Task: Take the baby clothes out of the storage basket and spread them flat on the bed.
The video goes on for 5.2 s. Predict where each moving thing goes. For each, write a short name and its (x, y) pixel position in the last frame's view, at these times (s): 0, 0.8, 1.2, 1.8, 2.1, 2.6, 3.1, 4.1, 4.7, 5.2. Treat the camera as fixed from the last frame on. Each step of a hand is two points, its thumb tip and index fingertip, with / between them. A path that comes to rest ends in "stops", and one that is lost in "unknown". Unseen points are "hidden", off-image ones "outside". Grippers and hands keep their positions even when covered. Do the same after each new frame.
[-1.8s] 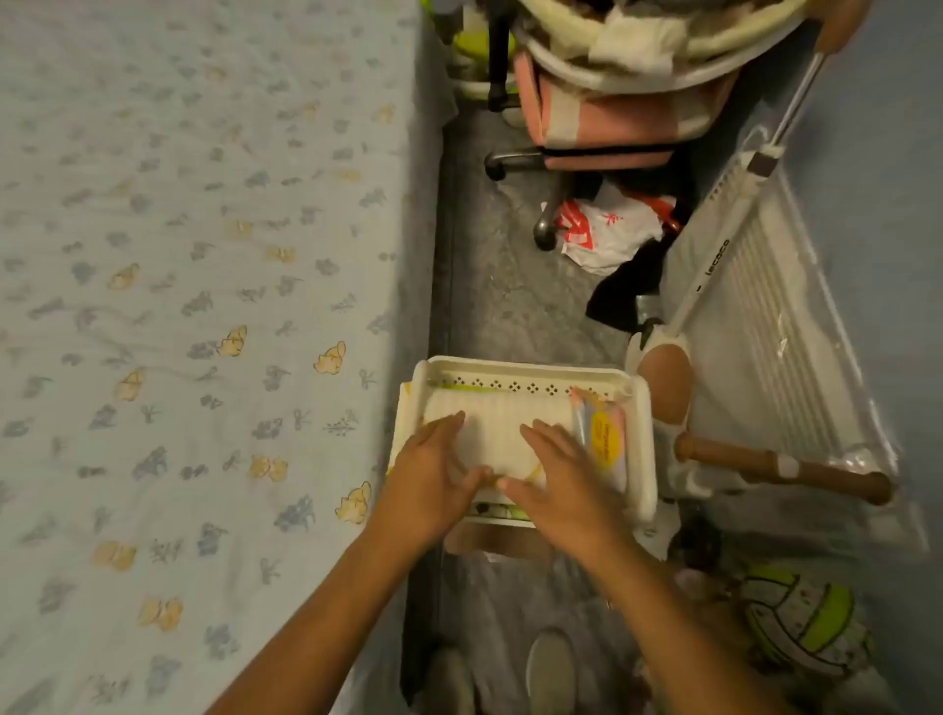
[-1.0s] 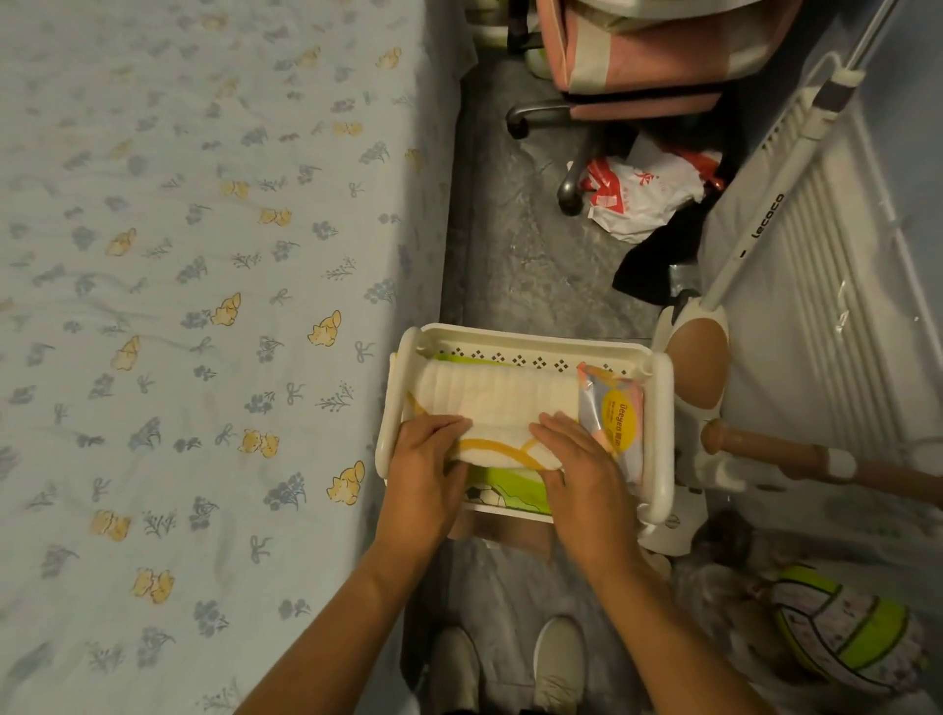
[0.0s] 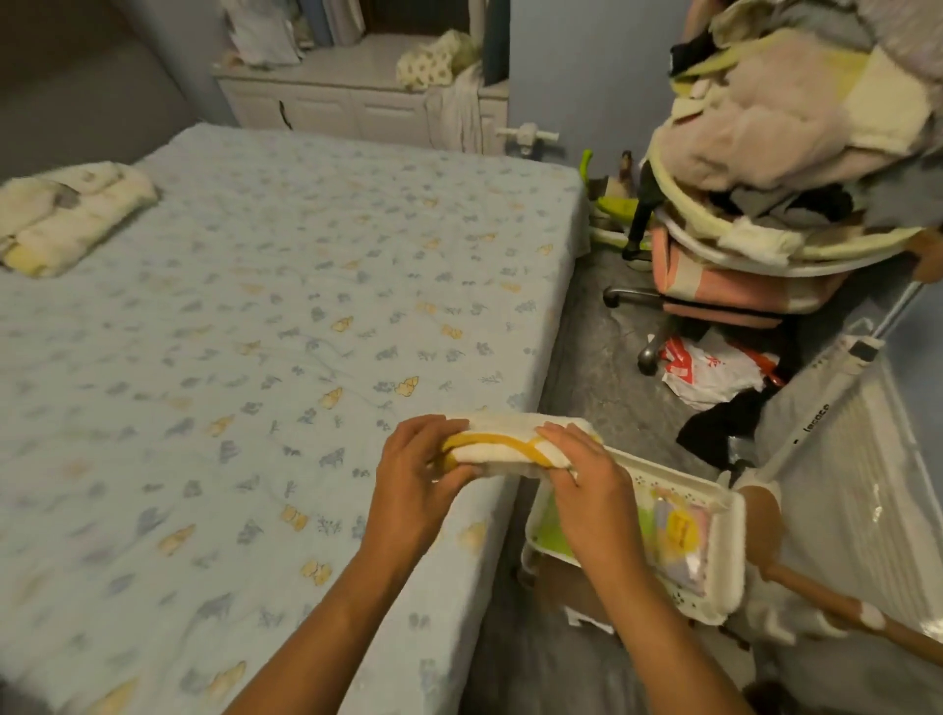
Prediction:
cream baby onesie with yellow trim: (505, 442) (236, 464) (330, 454) (373, 456) (374, 450) (390, 438) (392, 434) (390, 432) (372, 443) (372, 449)
left hand: (481, 465)/(469, 428) (212, 480)/(213, 453) (311, 460)/(315, 441) (339, 467)/(353, 448) (354, 413)/(361, 404) (386, 379)/(387, 367) (375, 430)/(394, 418) (355, 423)/(358, 419) (310, 507)/(324, 509) (318, 493)/(336, 482)
right hand: (556, 464)/(540, 429) (276, 482)/(277, 455) (353, 472)/(359, 451) (390, 488)/(396, 470) (413, 439)/(416, 433) (426, 394)/(437, 385) (397, 419)/(407, 408) (428, 447)/(452, 439) (348, 524)/(344, 518) (333, 510)/(337, 498)

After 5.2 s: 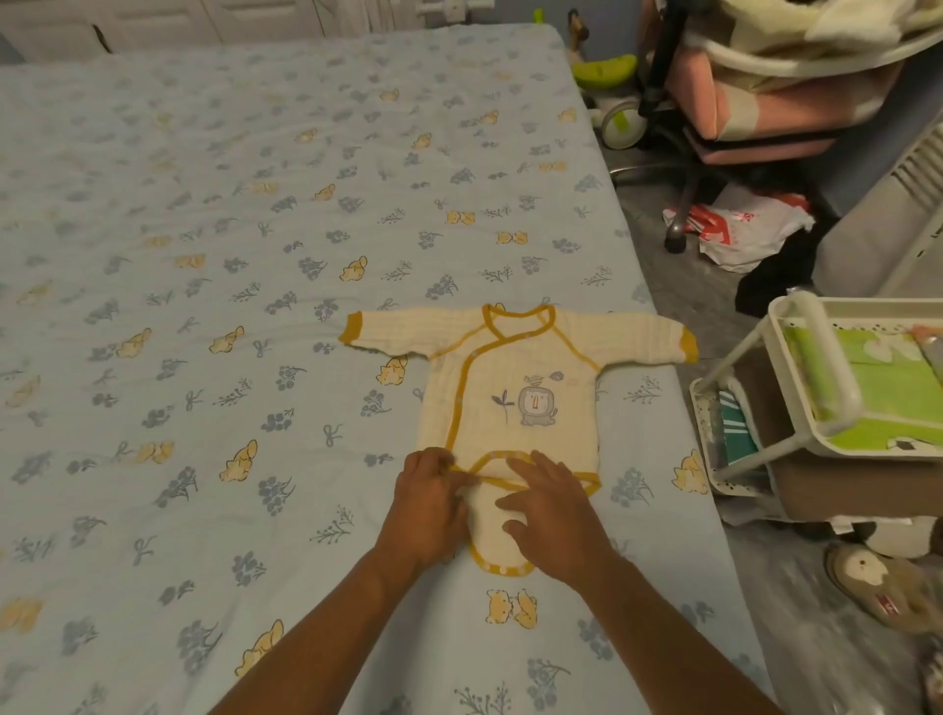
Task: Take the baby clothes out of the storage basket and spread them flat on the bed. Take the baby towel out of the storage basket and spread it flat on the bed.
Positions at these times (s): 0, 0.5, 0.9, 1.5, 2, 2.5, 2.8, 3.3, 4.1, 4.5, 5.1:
green patterned baby towel: (877, 389) (877, 389) (877, 389) (877, 389) (877, 389) (877, 389) (877, 389) (854, 389) (897, 334) (672, 394) (487, 522)
left hand: (462, 502)/(474, 477) (488, 512)/(507, 480) (500, 452)/(471, 398) (400, 450)/(372, 440) (610, 401)/(577, 376) outside (924, 373)/(855, 346) (902, 405)/(854, 360) outside (764, 404)/(723, 291) (458, 542)/(449, 462)
right hand: (504, 517)/(493, 498) (550, 436)/(546, 401) (593, 431)/(629, 379) (620, 462)/(672, 452) (791, 415)/(804, 389) outside outside/(926, 355) (919, 416)/(893, 366) outside/(940, 280) (719, 372)/(705, 335) (540, 525)/(527, 479)

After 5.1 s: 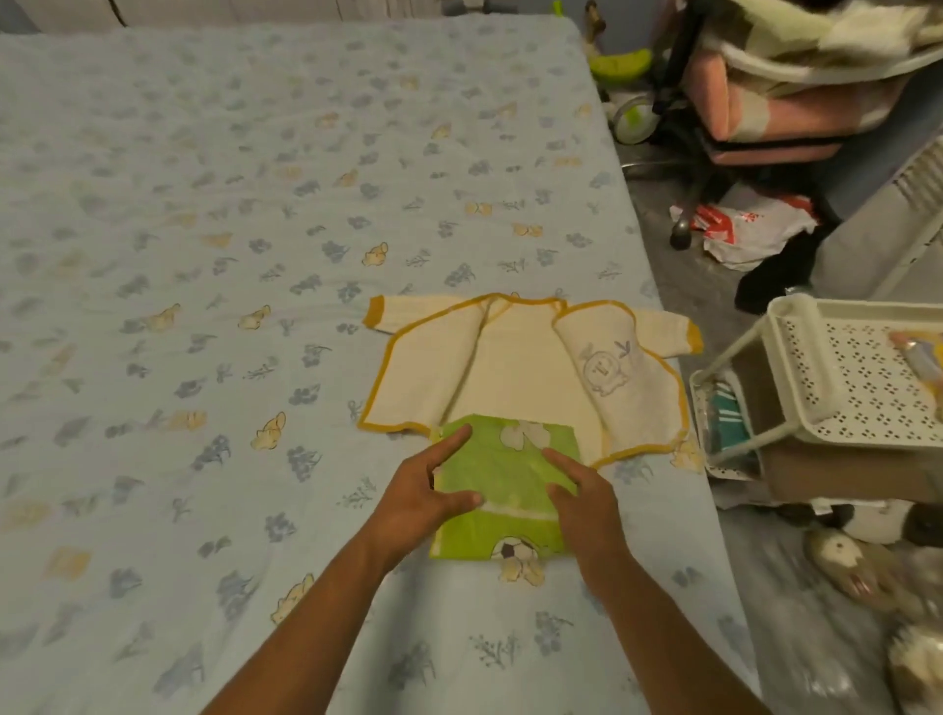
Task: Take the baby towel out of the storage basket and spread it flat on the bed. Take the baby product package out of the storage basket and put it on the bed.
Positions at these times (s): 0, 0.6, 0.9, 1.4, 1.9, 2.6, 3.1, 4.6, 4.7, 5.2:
green patterned baby towel: (504, 489) (512, 522) (507, 525) (511, 522) (516, 577) (521, 596) stops
small plastic package with yellow label: (924, 366) (924, 366) (924, 366) (924, 366) (924, 366) (924, 366) (924, 366) (895, 310) (861, 320) (669, 502)
left hand: (482, 503)/(473, 433) (474, 502)/(466, 463) (461, 493)/(474, 483) (490, 520)/(483, 509) (476, 714)/(484, 697) outside (894, 456)/(835, 390) (942, 340)/(908, 263) (909, 350)/(872, 271) (689, 541)/(663, 468)
right hand: (552, 493)/(541, 451) (558, 508)/(560, 484) (524, 518)/(511, 454) (534, 525)/(541, 511) (561, 708)/(562, 691) outside/(567, 712) (939, 440)/(929, 402) (942, 334)/(935, 261) (899, 342)/(894, 267) (705, 540)/(681, 466)

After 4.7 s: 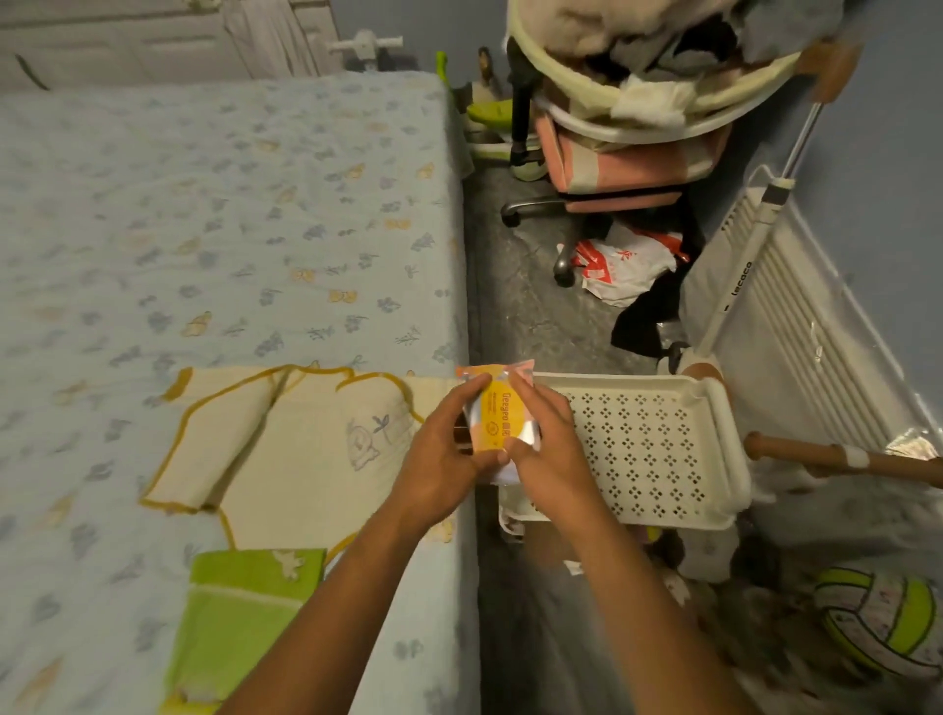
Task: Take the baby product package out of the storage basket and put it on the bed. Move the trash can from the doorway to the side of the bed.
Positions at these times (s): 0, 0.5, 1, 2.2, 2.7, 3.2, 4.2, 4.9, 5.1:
small plastic package with yellow label: (500, 419) (365, 589) (377, 600) (379, 597) (381, 591) (372, 609) hidden hidden hidden
left hand: (508, 454)/(487, 379) (367, 625)/(361, 552) (375, 618)/(371, 605) (372, 545)/(370, 534) (385, 619)/(379, 550) (368, 596)/(357, 546) unknown
right hand: (513, 443)/(510, 374) (391, 622)/(385, 547) (392, 625)/(397, 563) (392, 628)/(391, 558) (389, 624)/(402, 546) (400, 556)/(416, 517) unknown

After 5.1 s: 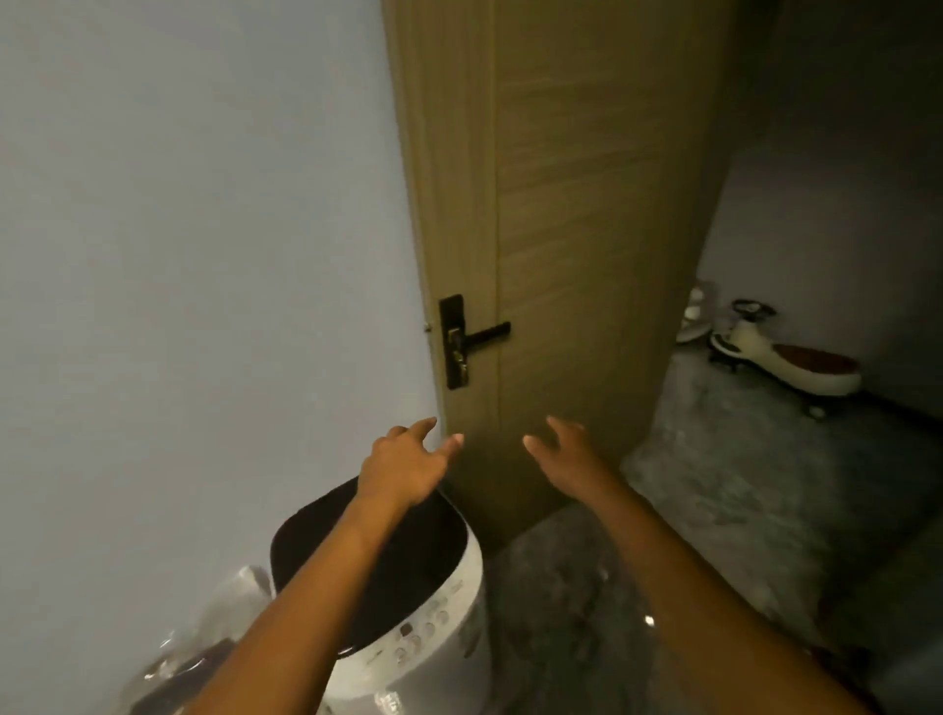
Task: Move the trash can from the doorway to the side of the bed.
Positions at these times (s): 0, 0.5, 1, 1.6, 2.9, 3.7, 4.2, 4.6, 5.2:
white trash can with black liner: hidden outside outside outside (764, 655) outside outside outside outside
left hand: (461, 435)/(436, 418) (710, 465)/(682, 452) (798, 572)/(780, 552) (796, 674)/(791, 644) (746, 623)/(764, 590) outside/(783, 669) outside outside outside
right hand: (525, 437)/(549, 416) (765, 488)/(786, 490) (861, 611)/(873, 621) outside (793, 676)/(843, 674) outside outside unknown

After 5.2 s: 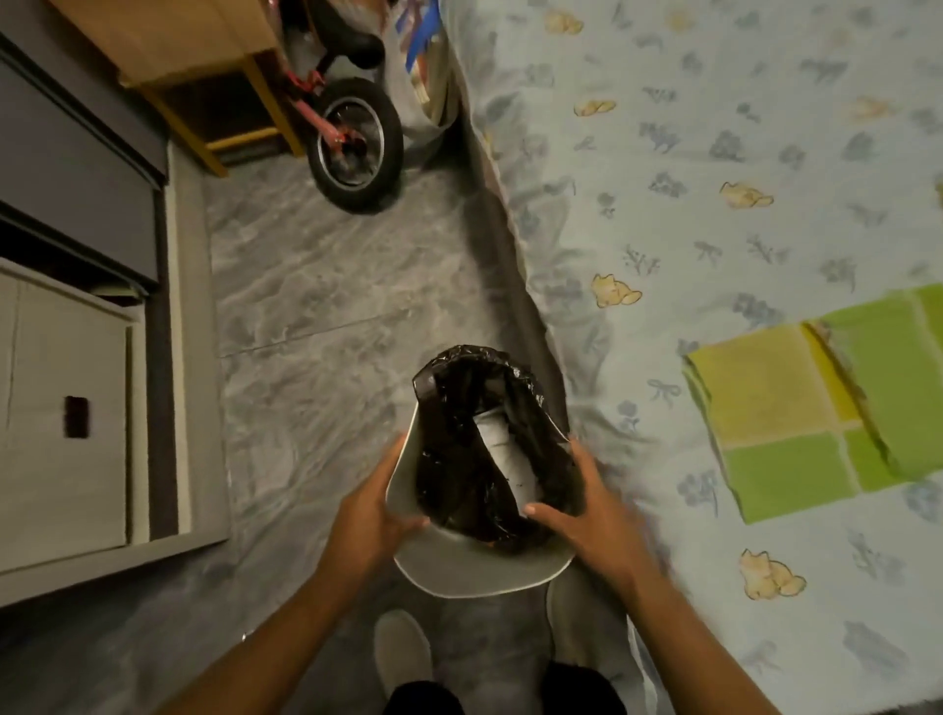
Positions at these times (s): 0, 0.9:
left hand: (441, 511)/(413, 429) (463, 494)/(425, 436)

